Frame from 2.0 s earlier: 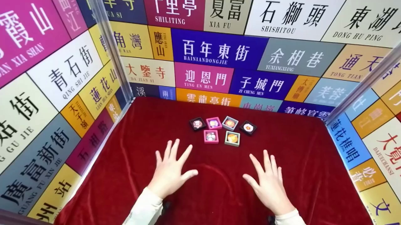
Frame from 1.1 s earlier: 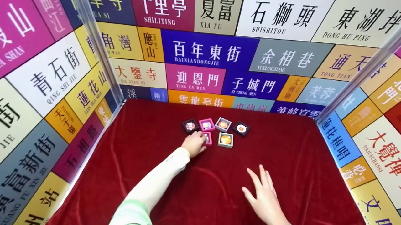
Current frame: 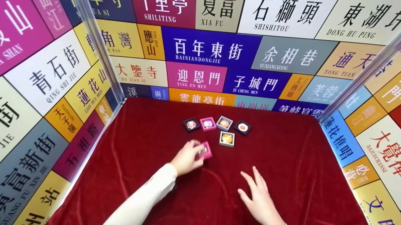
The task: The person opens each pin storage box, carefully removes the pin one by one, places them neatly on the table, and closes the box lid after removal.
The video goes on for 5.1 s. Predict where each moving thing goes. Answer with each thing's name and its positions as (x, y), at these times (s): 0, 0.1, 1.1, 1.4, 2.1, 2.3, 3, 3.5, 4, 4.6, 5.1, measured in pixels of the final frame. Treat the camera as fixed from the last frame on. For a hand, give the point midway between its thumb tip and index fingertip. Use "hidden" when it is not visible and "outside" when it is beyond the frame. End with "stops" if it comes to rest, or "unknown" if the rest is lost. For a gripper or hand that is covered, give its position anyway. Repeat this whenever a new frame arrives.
pink pin box: (204, 151) (204, 160) (216, 186) (217, 186) (218, 185) (217, 184) (212, 192) (205, 206) (208, 221) (205, 212) (205, 211)
white patterned round pin: (203, 151) (203, 160) (215, 187) (216, 187) (218, 186) (215, 185) (211, 193) (205, 206) (206, 220) (203, 211) (204, 210)
left hand: (206, 153) (207, 161) (228, 182) (230, 184) (231, 185) (230, 183) (226, 185) (221, 193) (222, 203) (219, 194) (220, 193)
right hand: (244, 178) (243, 177) (220, 176) (222, 172) (223, 171) (223, 170) (221, 175) (216, 183) (217, 194) (215, 187) (216, 186)

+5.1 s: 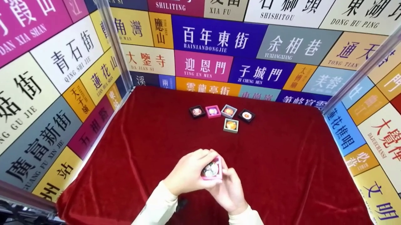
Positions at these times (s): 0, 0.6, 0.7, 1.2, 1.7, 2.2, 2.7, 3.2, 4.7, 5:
pink pin box: (212, 169) (205, 164) (205, 167) (207, 168) (216, 167) (216, 162) (215, 160) (206, 153) (192, 137) (193, 137)
white patterned round pin: (211, 169) (209, 166) (210, 169) (211, 169) (218, 168) (215, 164) (218, 161) (212, 152) (268, 150) (266, 149)
left hand: (225, 166) (224, 162) (224, 163) (225, 166) (230, 162) (227, 157) (215, 151) (206, 144) (192, 129) (191, 129)
right hand: (221, 158) (220, 153) (220, 153) (220, 154) (227, 151) (229, 152) (228, 150) (227, 142) (269, 147) (269, 146)

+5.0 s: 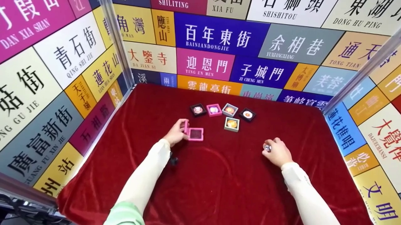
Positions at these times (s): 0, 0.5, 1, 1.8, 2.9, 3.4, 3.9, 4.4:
pale green pin box: (232, 124) (232, 124) (232, 124) (231, 124) (230, 126) (209, 139) (209, 139) (215, 142)
orange round pin: (232, 124) (232, 124) (232, 124) (231, 123) (230, 126) (209, 139) (209, 138) (213, 142)
left hand: (192, 127) (192, 127) (191, 129) (192, 129) (191, 123) (217, 134) (219, 135) (226, 138)
right hand: (269, 145) (267, 144) (264, 139) (238, 122) (235, 123) (216, 135) (225, 126) (219, 131)

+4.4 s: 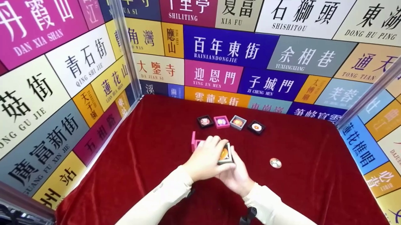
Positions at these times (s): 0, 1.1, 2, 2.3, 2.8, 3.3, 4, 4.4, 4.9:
pale green pin box: (224, 154) (223, 157) (223, 158) (223, 158) (223, 161) (220, 162) (220, 155) stops
orange round pin: (223, 154) (222, 157) (222, 158) (222, 158) (223, 160) (219, 162) (219, 155) (220, 152) (223, 151)
left hand: (234, 151) (235, 156) (234, 158) (234, 158) (235, 159) (233, 162) (231, 150) (222, 134) (219, 136)
right hand: (228, 143) (226, 152) (228, 156) (227, 156) (227, 155) (225, 156) (225, 145) (227, 142) (231, 142)

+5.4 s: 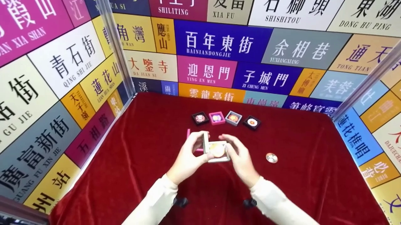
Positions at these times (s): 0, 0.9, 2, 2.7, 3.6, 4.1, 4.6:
pale green pin box: (216, 151) (213, 157) (196, 163) (191, 161) stops
orange round pin: (217, 150) (233, 141) (264, 173) (267, 174) stops
black box with red flower pin: (252, 122) (252, 122) (252, 122) (252, 122) (250, 122) (252, 129) (252, 145)
left hand: (215, 141) (209, 148) (193, 153) unknown
right hand: (225, 138) (232, 137) (265, 169) (256, 132) (256, 120) (258, 128) (257, 143)

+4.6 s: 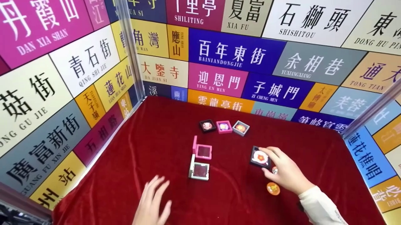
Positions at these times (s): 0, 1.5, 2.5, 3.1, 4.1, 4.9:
black box with red flower pin: (261, 157) (237, 156) (230, 163) (229, 163) (228, 167) (232, 163)
left hand: (174, 188) (232, 151) (244, 160) (241, 161) (239, 165) (242, 154)
right hand: (264, 156) (247, 143) (239, 150) (236, 156) (234, 158) (239, 155)

